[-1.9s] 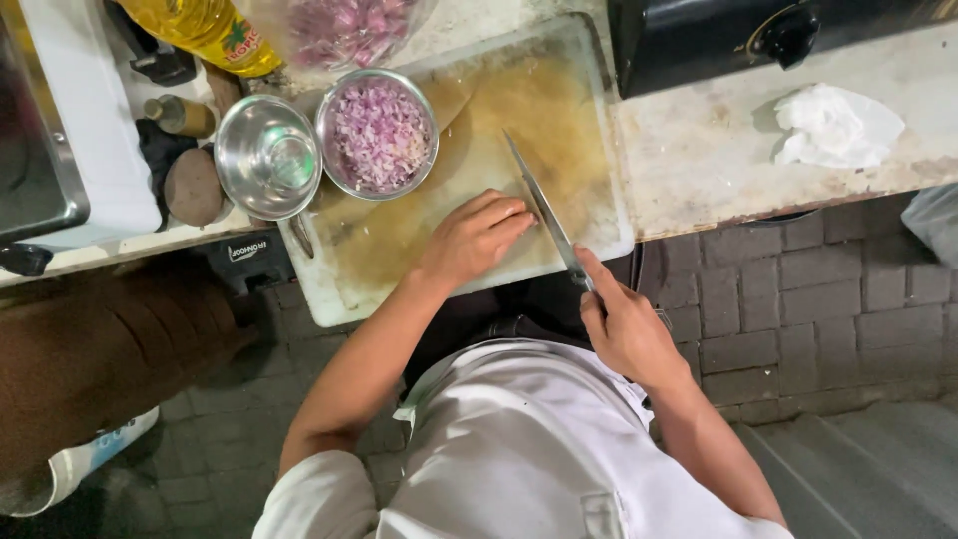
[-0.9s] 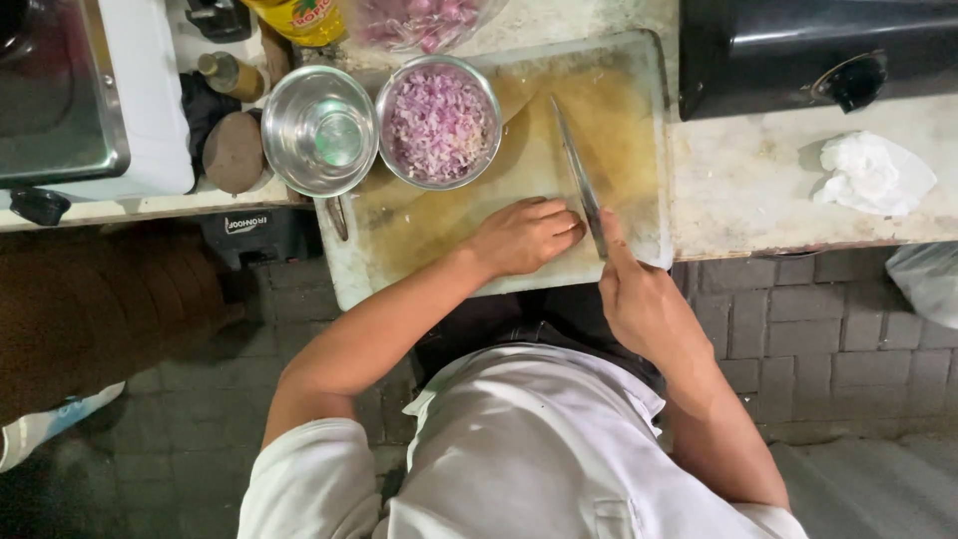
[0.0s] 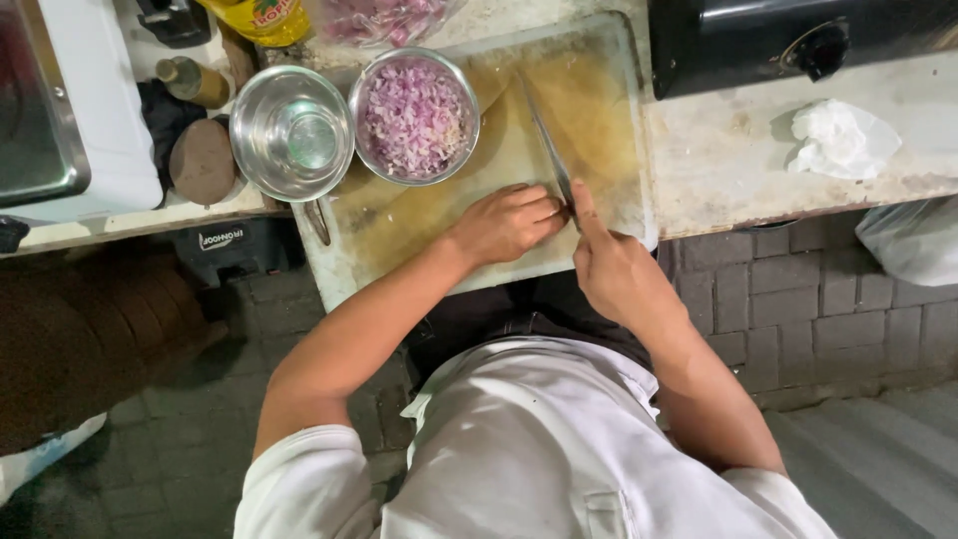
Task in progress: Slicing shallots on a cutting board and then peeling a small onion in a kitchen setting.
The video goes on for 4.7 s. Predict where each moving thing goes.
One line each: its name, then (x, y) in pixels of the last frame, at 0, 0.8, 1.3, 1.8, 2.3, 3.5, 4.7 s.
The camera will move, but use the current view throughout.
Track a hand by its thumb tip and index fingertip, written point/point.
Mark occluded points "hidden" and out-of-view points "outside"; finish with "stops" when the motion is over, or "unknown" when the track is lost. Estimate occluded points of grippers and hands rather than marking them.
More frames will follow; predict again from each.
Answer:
large black-handled chef's knife: (564, 183) (562, 190) (561, 186) (611, 190) (627, 215) (584, 230) (570, 205)
left hand: (562, 229)/(556, 224) (558, 230)/(553, 226) (560, 230)/(550, 226) (570, 223)/(573, 214) (581, 219)/(562, 218) (563, 213)/(566, 216) (553, 213)/(557, 220)
right hand: (591, 245)/(578, 183) (588, 252)/(577, 190) (588, 250)/(574, 186) (640, 243)/(630, 177) (648, 270)/(648, 211) (609, 295)/(596, 234) (598, 271)/(586, 208)

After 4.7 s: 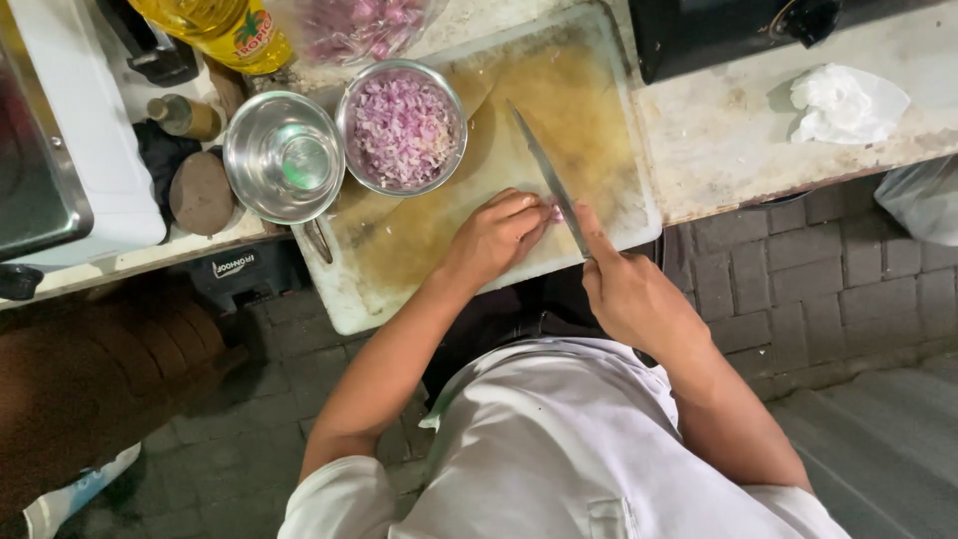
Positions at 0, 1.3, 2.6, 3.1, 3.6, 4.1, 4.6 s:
left hand: (547, 213)/(552, 219) (550, 228)/(538, 238) (548, 223)/(547, 226) (554, 232)/(548, 222) (551, 221)/(551, 203) (548, 219)/(545, 217) (544, 217)/(540, 219)
right hand: (597, 267)/(580, 205) (582, 263)/(568, 202) (574, 255)/(569, 194) (601, 255)/(580, 195) (585, 263)/(570, 198) (582, 265)/(565, 198) (573, 253)/(561, 191)

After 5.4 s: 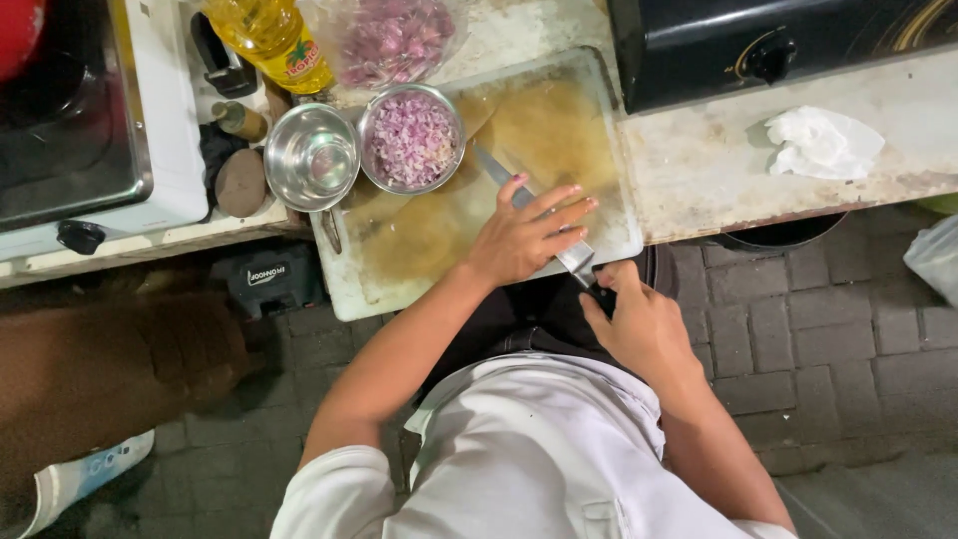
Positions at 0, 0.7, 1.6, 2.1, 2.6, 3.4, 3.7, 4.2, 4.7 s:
large black-handled chef's knife: (563, 244) (618, 276) (525, 274) (516, 276) (466, 233) (522, 230) (590, 229) (644, 254) (677, 245)
left hand: (564, 241)/(580, 234) (533, 206)/(536, 194) (545, 183)/(509, 144) (312, 85)/(358, 34) (251, 128)/(293, 41) (415, 126)/(420, 120) (389, 115)/(392, 122) outside outside
right hand: (584, 304)/(608, 284) (645, 317)/(637, 293) (531, 287)/(531, 277) (546, 329)/(539, 314) (496, 274)/(492, 266) (555, 279)/(540, 265) (610, 283)/(605, 268) (650, 309)/(647, 291) (678, 288)/(665, 275)

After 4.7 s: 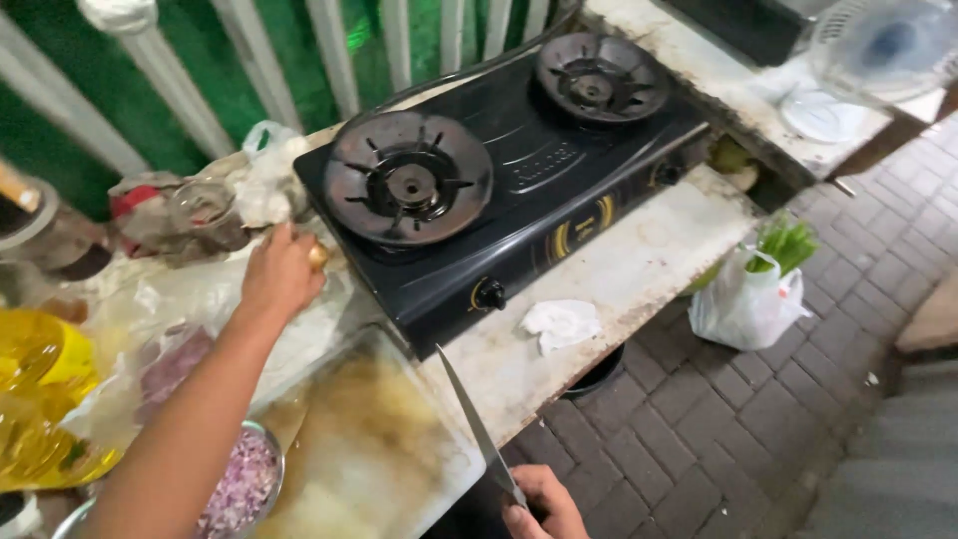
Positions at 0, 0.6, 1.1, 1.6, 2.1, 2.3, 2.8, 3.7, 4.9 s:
large black-handled chef's knife: (493, 455) (448, 518) (478, 498) (441, 523) (439, 514) (428, 509) (384, 478) (457, 499) (454, 529)
small yellow onion: (316, 256) (378, 494) (380, 510) (360, 505) (357, 478) (354, 479) (345, 483) (332, 517) (367, 486)
left hand: (318, 275)/(310, 252) (363, 520)/(378, 473) (393, 515)/(365, 491) (378, 504)/(363, 489) (367, 495)/(357, 468) (369, 497)/(359, 471) (365, 497)/(349, 474) (358, 513)/(316, 495) (381, 500)/(370, 476)
right hand: (509, 496)/(498, 484) outside/(462, 527) outside/(501, 494) outside/(461, 532) outside/(459, 531) outside/(443, 522) (437, 530)/(397, 492) outside/(479, 508) outside

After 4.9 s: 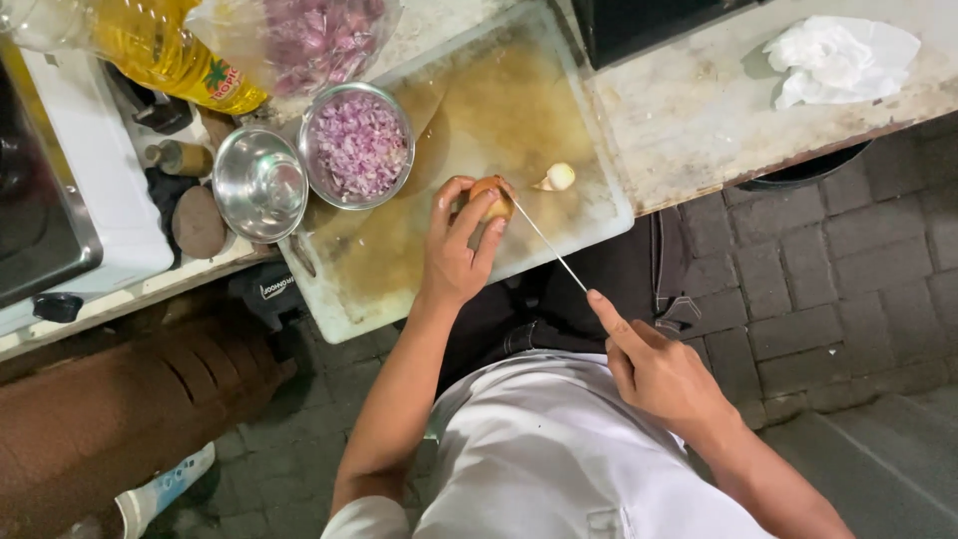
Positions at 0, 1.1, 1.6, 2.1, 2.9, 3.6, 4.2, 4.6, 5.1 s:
large black-handled chef's knife: (570, 273) (541, 231) (572, 251) (536, 229) (494, 264) (496, 252) (500, 269) (511, 251) (547, 221)
small yellow onion: (491, 199) (493, 192) (467, 211) (488, 228) (481, 238) (477, 245) (482, 244) (485, 249) (474, 237)
onion root-end slice: hidden (514, 172) (532, 204) (527, 209) stops
left hand: (500, 219)/(494, 192) (503, 213)/(498, 182) (486, 230)/(447, 206) (502, 250)/(466, 215) (514, 261)/(465, 215) (514, 265)/(463, 225) (511, 271)/(467, 225) (512, 272)/(470, 225) (490, 266)/(454, 212)
right hand: (623, 343)/(593, 295) (581, 298)/(554, 245) (612, 322)/(589, 264) (570, 296)/(555, 251) (528, 302)/(513, 237) (524, 290)/(506, 236) (533, 300)/(510, 241) (543, 283)/(518, 234) (569, 250)/(547, 208)

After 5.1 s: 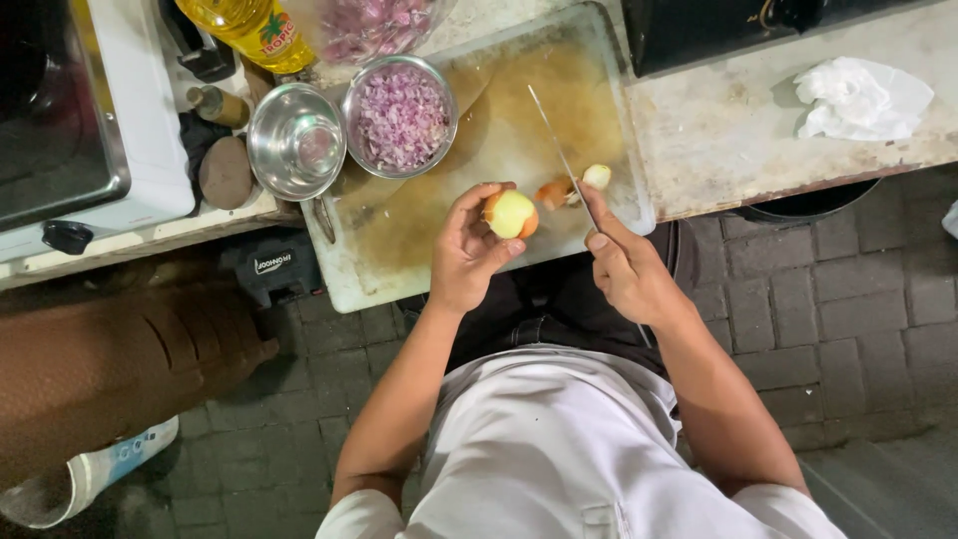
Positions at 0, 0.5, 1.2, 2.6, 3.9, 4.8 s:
large black-handled chef's knife: (585, 207) (537, 224) (530, 205) (552, 205) (535, 237) (555, 201)
small yellow onion: (510, 214) (504, 210) (503, 211) (502, 211) (504, 207) (492, 210)
curled brown onion peel: hidden hidden hidden (533, 183) (524, 161) (524, 161)
left hand: (523, 244)/(495, 188) (534, 226)/(492, 187) (531, 230)/(490, 197) (518, 235)/(479, 205) (515, 229)/(476, 200) (486, 231)/(468, 200)
right hand: (604, 237)/(586, 195) (550, 252)/(555, 204) (552, 243)/(531, 195) (573, 239)/(553, 193) (558, 265)/(543, 206) (579, 237)/(557, 193)

